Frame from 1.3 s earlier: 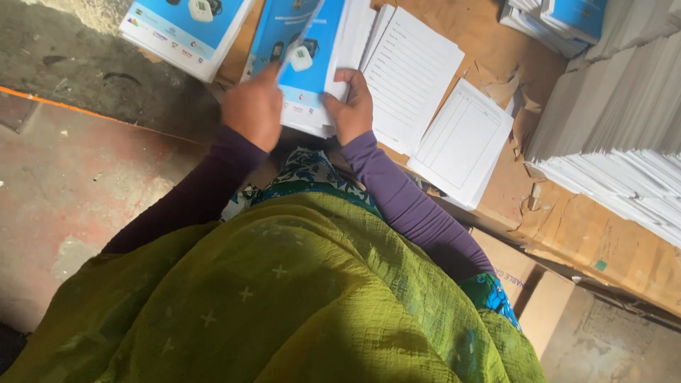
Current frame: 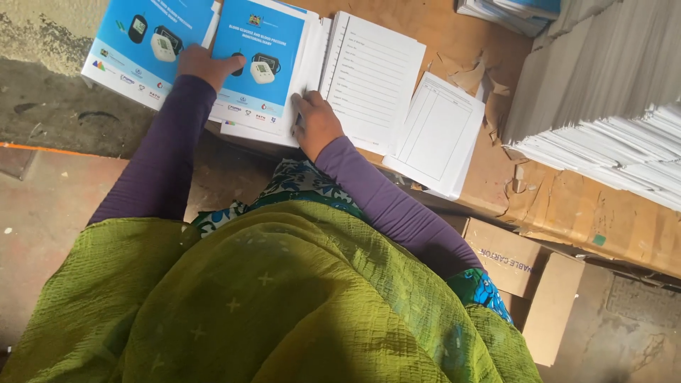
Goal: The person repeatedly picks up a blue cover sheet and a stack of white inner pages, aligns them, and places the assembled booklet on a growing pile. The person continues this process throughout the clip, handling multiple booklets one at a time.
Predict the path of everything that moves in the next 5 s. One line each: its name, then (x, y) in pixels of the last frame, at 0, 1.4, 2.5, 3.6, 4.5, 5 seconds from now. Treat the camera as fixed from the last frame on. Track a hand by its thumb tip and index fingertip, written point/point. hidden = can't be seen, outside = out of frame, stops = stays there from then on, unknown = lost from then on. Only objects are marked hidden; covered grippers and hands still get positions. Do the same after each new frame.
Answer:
stack of blue-covered booklets: (263, 69) (206, 14) (244, 48) outside outside hidden
left hand: (243, 62)/(211, 67) (211, 59)/(150, 16) (249, 76)/(189, 47) (111, 44)/(100, 8) (67, 67)/(57, 44) (139, 12)/outside
right hand: (301, 127)/(295, 95) (266, 52)/outside (253, 76)/(275, 30) (258, 12)/outside outside (283, 58)/(287, 35)

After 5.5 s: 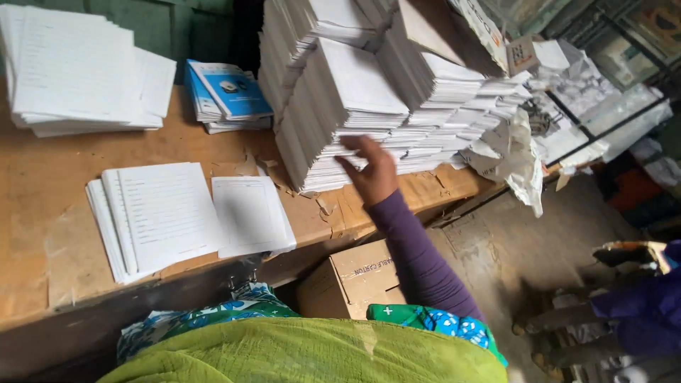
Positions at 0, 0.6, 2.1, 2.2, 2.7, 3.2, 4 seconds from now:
stack of white table-printed pages: (360, 80) (361, 92) (261, 177) (238, 186) (215, 227) (225, 251) (217, 251)
left hand: (56, 213)/(53, 192) (254, 177)/(259, 164) (239, 181)/(250, 170) (226, 193)/(228, 178) (187, 243)/(183, 214) (216, 251)/(195, 227) (201, 244)/(198, 255)
right hand: (331, 159)/(336, 139) (369, 131)/(365, 89) (297, 198)/(295, 200) (279, 213)/(278, 218) (273, 211)/(281, 195) (274, 245)/(252, 244) (273, 233)/(245, 228)

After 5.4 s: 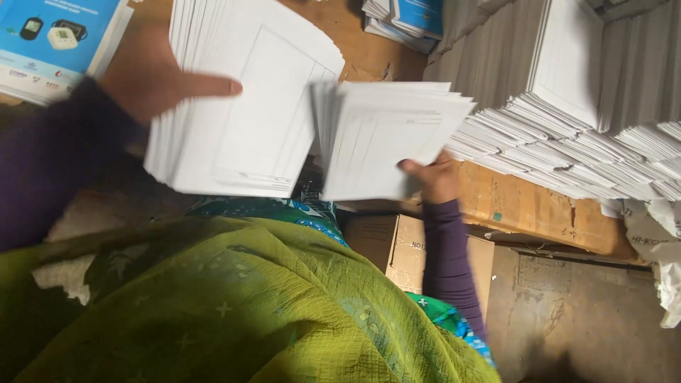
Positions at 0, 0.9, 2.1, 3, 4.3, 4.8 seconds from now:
stack of white table-printed pages: (287, 117) (326, 184) (409, 137) (371, 147) (390, 131) (390, 131)
left hand: (238, 93)/(236, 46) (306, 135)/(333, 137) (398, 154)/(390, 94) outside outside (162, 30)/outside
right hand: (399, 166)/(409, 148) (352, 175)/(338, 127) (391, 164)/(428, 149) (377, 119)/(419, 103) outside (196, 43)/(202, 4)

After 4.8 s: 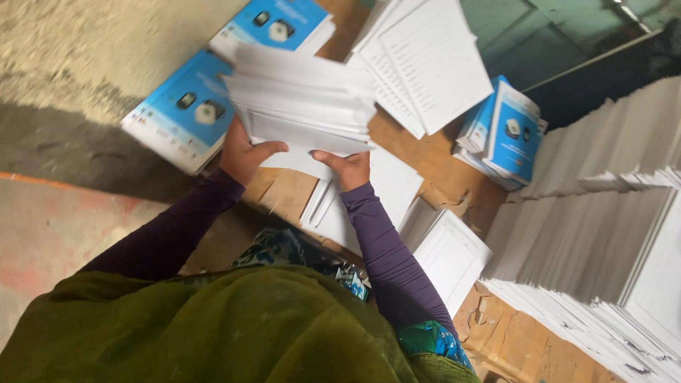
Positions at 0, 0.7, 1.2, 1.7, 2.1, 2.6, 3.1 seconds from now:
stack of white lined pages: (301, 106) (291, 133) (303, 197) (315, 250) (349, 234) (308, 278) (382, 227)
left hand: (290, 147)/(263, 101) (285, 159)/(246, 113) (268, 252)/(260, 150) (299, 264)/(302, 229) (300, 264)/(305, 240) (307, 261)/(325, 234) (385, 200)/(414, 151)
right hand: (311, 159)/(329, 131) (295, 158)/(326, 147) (294, 206)/(320, 184) (349, 209)/(320, 195) (413, 266)/(409, 232) (341, 298)/(393, 240) (397, 258)/(407, 232)

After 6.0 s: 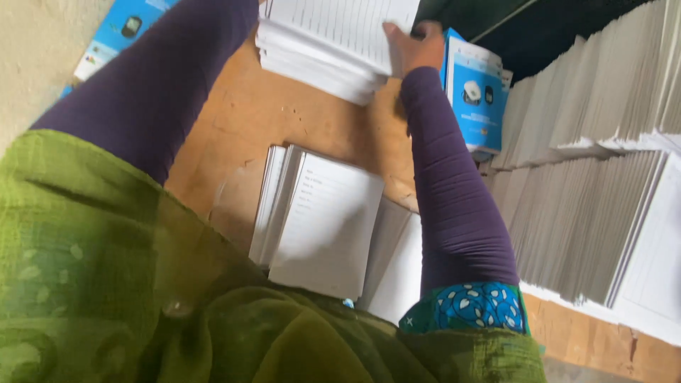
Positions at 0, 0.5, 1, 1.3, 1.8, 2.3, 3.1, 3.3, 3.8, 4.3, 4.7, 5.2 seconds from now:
stack of white lined pages: (338, 27) (328, 36) (321, 47) (332, 19) (193, 181) (164, 220) (326, 259) (331, 288) (330, 297) stops
folded table-printed page insert: hidden hidden hidden hidden hidden hidden hidden (428, 312) (425, 296) (459, 326) (470, 307) (460, 308)
right hand: (389, 28)/(415, 25) (323, 68)/(337, 19) unknown

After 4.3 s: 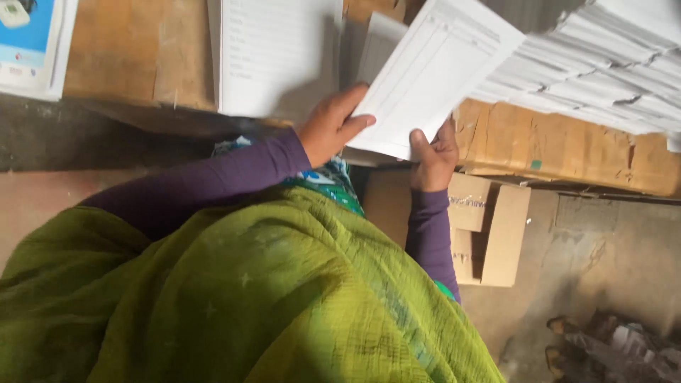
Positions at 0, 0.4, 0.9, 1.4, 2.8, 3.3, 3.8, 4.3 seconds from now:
folded table-printed page insert: (431, 77) (443, 66) (432, 67) (381, 137) (301, 31) hidden hidden hidden
folded white lined sheet: (279, 53) (279, 53) (275, 44) (280, 31) outside (185, 37) (151, 36) (149, 36)
left hand: (375, 120)/(374, 91) (301, 122)/(306, 77) (298, 115)/(331, 100) (313, 120)/(322, 100) (206, 74)/(201, 44) (151, 54)/(139, 14) (119, 46)/(118, 19) (353, 117)/(359, 83)
right hand: (416, 126)/(447, 104) (428, 122)/(450, 105) (422, 121)/(449, 107) (409, 151)/(420, 146) (324, 90)/(339, 63) (297, 104)/(301, 68) (387, 124)/(398, 108) (379, 131)/(406, 114)

